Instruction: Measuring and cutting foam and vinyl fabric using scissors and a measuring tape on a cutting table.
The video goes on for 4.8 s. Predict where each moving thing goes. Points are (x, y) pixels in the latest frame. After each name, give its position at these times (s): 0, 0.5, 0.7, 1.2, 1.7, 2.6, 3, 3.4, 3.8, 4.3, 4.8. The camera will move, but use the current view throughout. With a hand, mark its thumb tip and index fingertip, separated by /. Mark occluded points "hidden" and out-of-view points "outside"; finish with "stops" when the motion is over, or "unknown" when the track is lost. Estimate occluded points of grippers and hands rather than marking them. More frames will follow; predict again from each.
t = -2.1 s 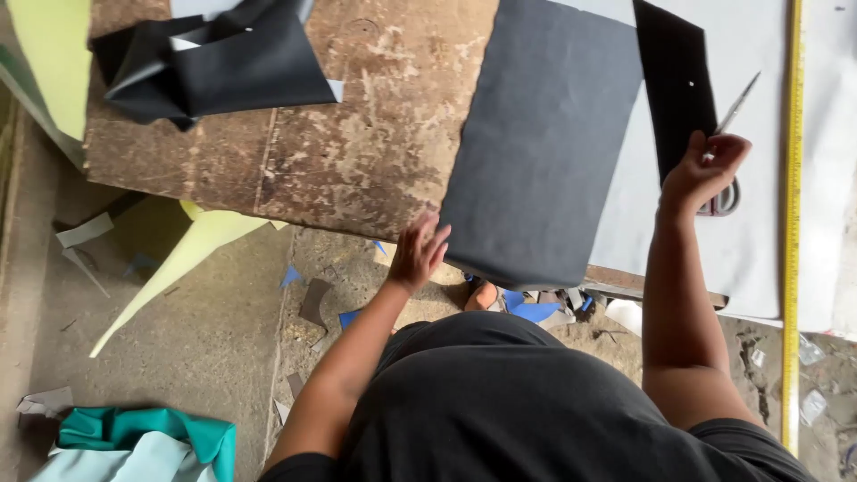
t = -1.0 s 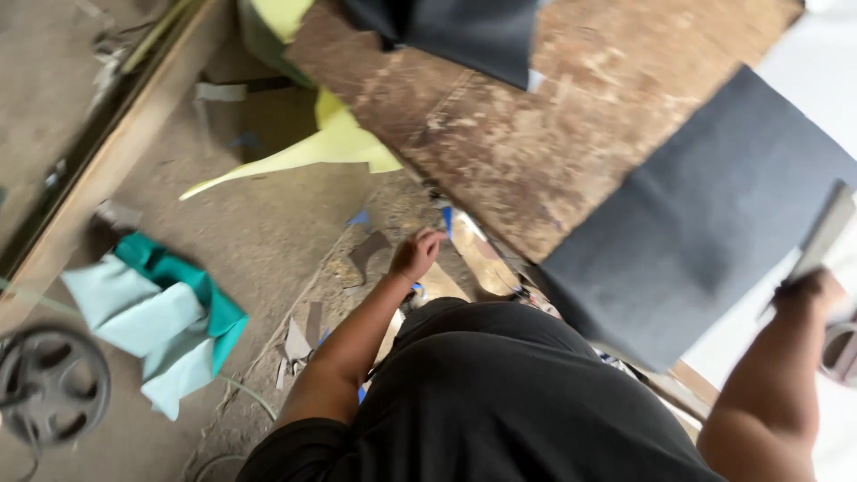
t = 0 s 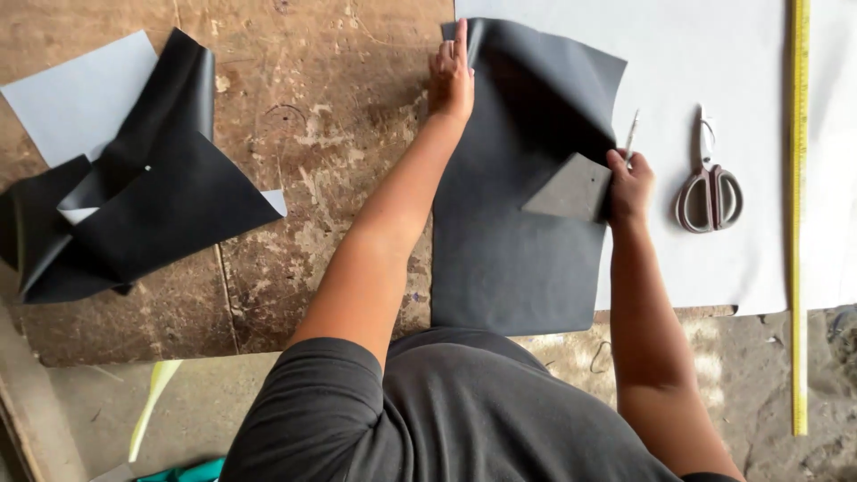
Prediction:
wide black vinyl panel: (522, 181) (465, 144) (447, 180) stops
narrow black vinyl panel: (174, 181) (174, 181) (174, 181) (157, 171) (476, 226) stops
yellow foam sheet: (154, 395) (154, 395) (154, 395) (154, 395) (154, 395) (154, 395) (154, 395) (154, 395) outside outside outside
dark trapezoid template: (573, 191) (567, 92) (589, 134) stops
silver pen: (631, 138) (695, 34) (707, 103) (685, 150) (641, 188) hidden hidden hidden hidden hidden hidden
left hand: (466, 70)/(461, 17) (323, 17)/outside (258, 148)/(218, 126) (264, 183)/(249, 176) (496, 313)/(503, 301) outside outside/(265, 478) (178, 465)/(185, 456) outside/(216, 479) outside outside
right hand: (611, 151)/(612, 152) (678, 53)/(669, 55) (692, 108)/(684, 104) (672, 152)/(665, 150) (636, 196)/(645, 187) (187, 412)/(182, 408) (199, 343)/(201, 339) (211, 320)/(201, 322) (209, 273)/(216, 276) outside outside

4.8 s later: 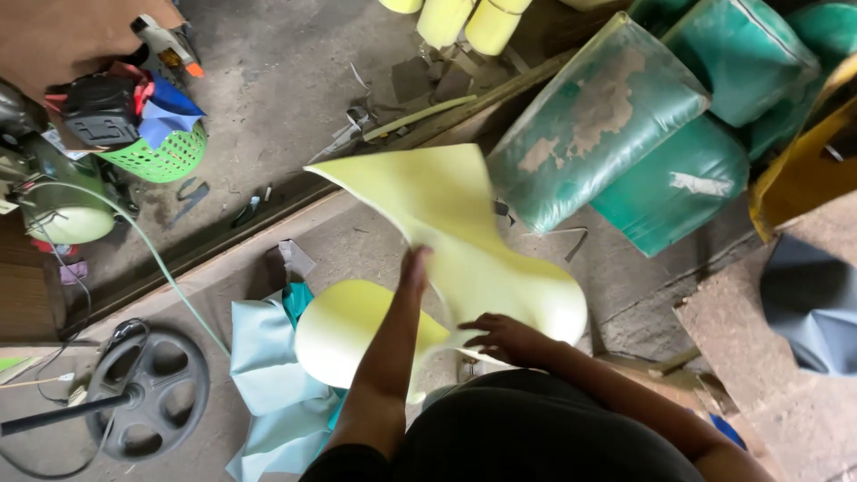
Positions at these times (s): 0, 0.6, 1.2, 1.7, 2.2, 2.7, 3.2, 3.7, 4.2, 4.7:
black vinyl panel with white backing: (813, 305) (813, 305) (813, 305) (813, 305) outside outside outside stops
yellow foam sheet: (449, 248) (452, 69) (813, 273) outside outside outside outside outside outside outside
left hand: (430, 238)/(426, 239) (572, 109)/(542, 63) (787, 336)/(779, 316) outside outside outside outside outside (795, 444)/(827, 447) outside
right hand: (479, 350)/(469, 345) (591, 387)/(588, 381) outside (835, 359)/(807, 358) outside outside outside outside outside unknown

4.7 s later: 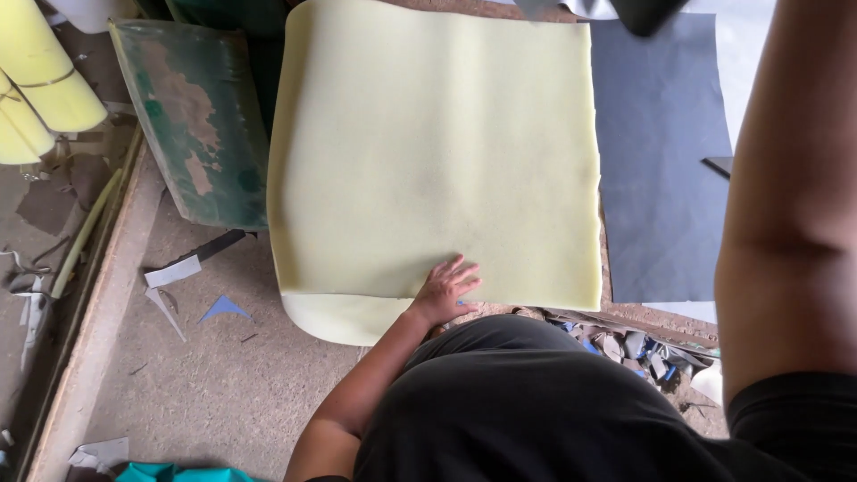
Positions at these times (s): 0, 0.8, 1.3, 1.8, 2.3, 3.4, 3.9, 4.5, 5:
narrow black vinyl panel: (595, 180) (481, 201) (552, 135) (545, 167) (542, 170) (536, 187) (548, 197) (553, 180) (553, 180)
yellow foam sheet: (435, 161) (385, 172) stops
left hand: (478, 308)/(482, 284) (434, 147)/(399, 133) (514, 52)/(502, 44) (501, 83)/(485, 71) (507, 85)/(481, 69) (488, 278)/(489, 246) (489, 309)/(503, 285) (514, 310)/(524, 287) (514, 310)/(522, 301)

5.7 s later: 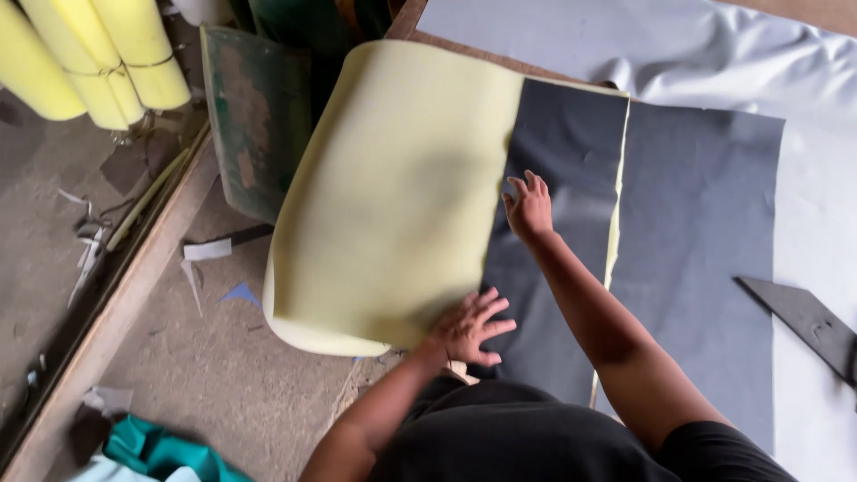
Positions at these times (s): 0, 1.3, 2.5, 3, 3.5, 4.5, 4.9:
wide black vinyl panel: (696, 268) (696, 268) hidden hidden (421, 173) (407, 217) (412, 214)
narrow black vinyl panel: (560, 228) (567, 247) stops
left hand: (499, 359)/(515, 322) (492, 360)/(506, 333) (471, 373)/(482, 326) (417, 323)/(426, 306) (325, 223)/(337, 221) (348, 237)/(337, 214) (374, 165)/(363, 139)
right hand: (507, 196)/(514, 180) (685, 260)/(705, 254) unknown

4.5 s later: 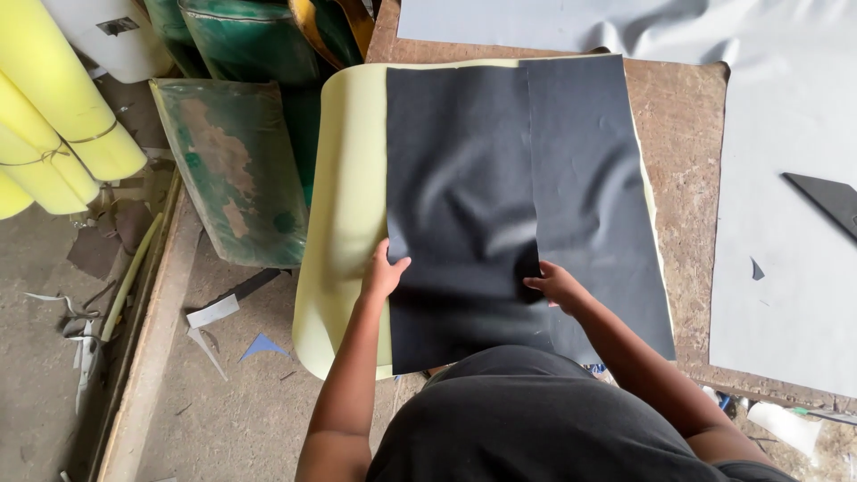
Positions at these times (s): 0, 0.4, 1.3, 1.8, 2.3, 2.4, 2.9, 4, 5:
wide black vinyl panel: (465, 221) (466, 218) (462, 199) (462, 203) (462, 218) (461, 221) (463, 228) (466, 196) (644, 183)
narrow black vinyl panel: (596, 208) (596, 208) (596, 208) (596, 208) (596, 208) (596, 208) (596, 208) (611, 212) (772, 161)
yellow foam sheet: (351, 214) (351, 214) (351, 214) (351, 214) (351, 214) (351, 214) (351, 214) (323, 215) (382, 226)
left hand: (409, 256)/(387, 236) (413, 178)/(393, 155) (403, 148)/(393, 125) (400, 169)/(373, 142) (408, 317)/(393, 298) (405, 331)/(396, 319) (401, 345)/(396, 337) (295, 317)/(278, 299) (499, 323)/(472, 346)
right hand: (523, 276)/(530, 266) (540, 156)/(546, 167) (518, 106)/(521, 114) (523, 113)/(530, 120) (528, 256)/(543, 247) (528, 276)/(543, 266) (535, 323)/(543, 324) (654, 198)/(679, 218) unknown

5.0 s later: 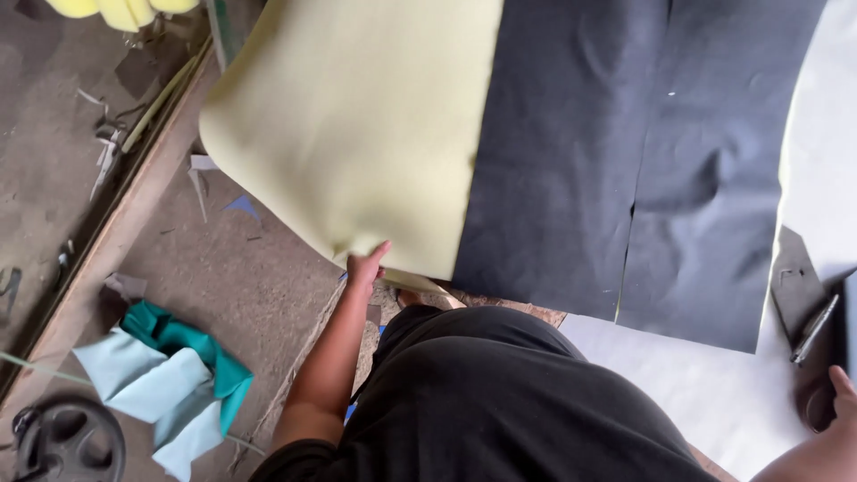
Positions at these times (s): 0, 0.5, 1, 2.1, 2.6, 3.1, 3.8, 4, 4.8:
black vinyl panel with white backing: hidden hidden (685, 49) (383, 178) (335, 103) (428, 148) (444, 141) (427, 178) (465, 149)
yellow foam sheet: (362, 127) (287, 71) stops
left hand: (393, 238)/(371, 254) (411, 291)/(402, 295) (411, 269)/(410, 258) (376, 134)/(363, 119) (362, 137)/(250, 121) (411, 44)/(385, 26) (416, 48)/(404, 22) (407, 95)/(398, 100) (446, 46)/(442, 4)

